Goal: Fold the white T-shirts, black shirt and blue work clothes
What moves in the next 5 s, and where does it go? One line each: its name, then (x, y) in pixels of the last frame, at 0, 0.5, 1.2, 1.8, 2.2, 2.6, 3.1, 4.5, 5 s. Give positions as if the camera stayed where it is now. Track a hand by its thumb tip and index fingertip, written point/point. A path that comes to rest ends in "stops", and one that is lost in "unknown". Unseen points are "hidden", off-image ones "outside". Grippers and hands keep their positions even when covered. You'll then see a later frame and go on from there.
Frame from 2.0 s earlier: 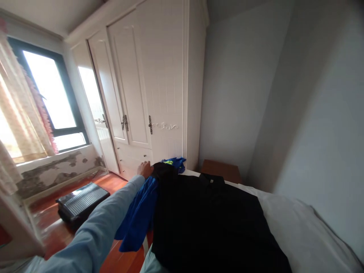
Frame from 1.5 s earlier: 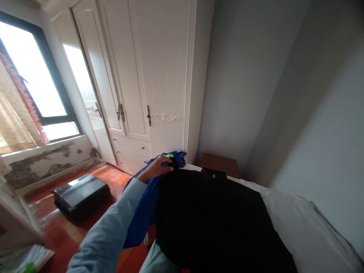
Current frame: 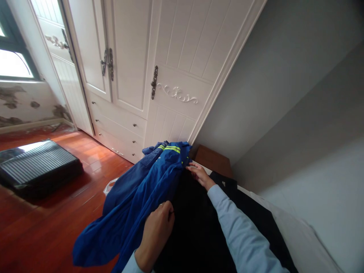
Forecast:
black collared shirt: (206, 231) (216, 237) (222, 239) (228, 240) (228, 240) (219, 235) (219, 244) outside outside
left hand: (169, 212)/(172, 213) (194, 240)/(195, 218) (195, 240)/(194, 216) (195, 237)/(193, 212) (170, 246)/(164, 235) (164, 266)/(154, 245) outside outside unknown
right hand: (188, 168)/(188, 164) (186, 191)/(184, 180) (210, 204)/(209, 196) outside outside outside outside outside unknown

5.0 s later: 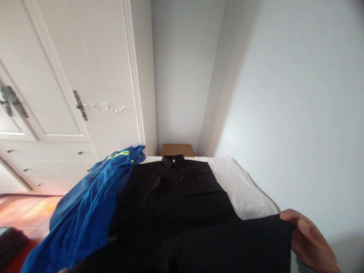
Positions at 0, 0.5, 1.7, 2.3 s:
black collared shirt: (173, 216) (170, 179) (179, 189) (175, 183)
right hand: (293, 217)/(279, 218) (248, 149)/(245, 150) (197, 175)/(195, 170) (216, 189)/(216, 180)

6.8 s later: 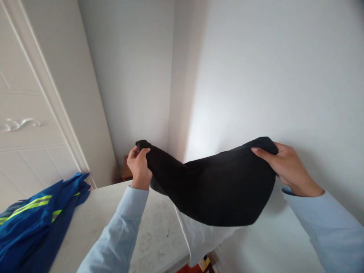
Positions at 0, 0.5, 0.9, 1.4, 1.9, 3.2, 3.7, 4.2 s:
black collared shirt: (213, 186) (200, 204) (205, 205) (203, 208) (199, 196) stops
bright blue work shirt with reflective stripe: (26, 227) (26, 227) (26, 227) (26, 227) (26, 227) (26, 227) outside outside
left hand: (149, 148)/(142, 146) (168, 167)/(165, 165) (163, 165)/(160, 161) (191, 186)/(189, 177) (203, 210)/(197, 194) (196, 217)/(192, 203) outside unknown
right hand: (251, 149)/(255, 149) (237, 225)/(233, 224) (243, 222)/(244, 223) (241, 236)/(241, 235) (243, 214)/(242, 213) unknown

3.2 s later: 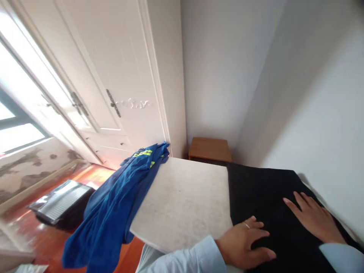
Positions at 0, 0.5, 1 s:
bright blue work shirt with reflective stripe: (114, 209) (104, 211) (153, 203)
left hand: (275, 259)/(269, 231) (131, 176)/(130, 173) unknown

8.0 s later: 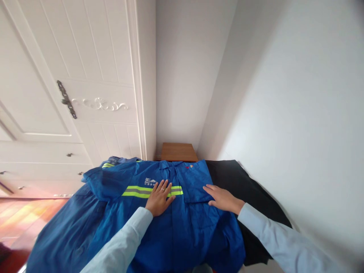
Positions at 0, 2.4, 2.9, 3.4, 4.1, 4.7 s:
bright blue work shirt with reflective stripe: (173, 220) (169, 233) (155, 247) (164, 236) (146, 224) (146, 224)
left hand: (174, 197)/(172, 185) (127, 170)/(128, 162) (128, 166)/(131, 164) (145, 203)/(142, 191) (143, 216)/(139, 203) (142, 241)/(141, 221)

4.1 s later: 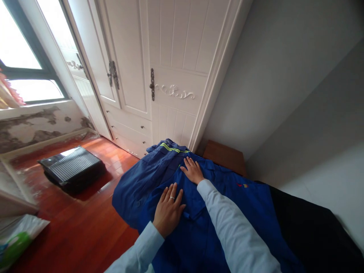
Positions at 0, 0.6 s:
left hand: (184, 204)/(183, 190) (179, 225)/(182, 208)

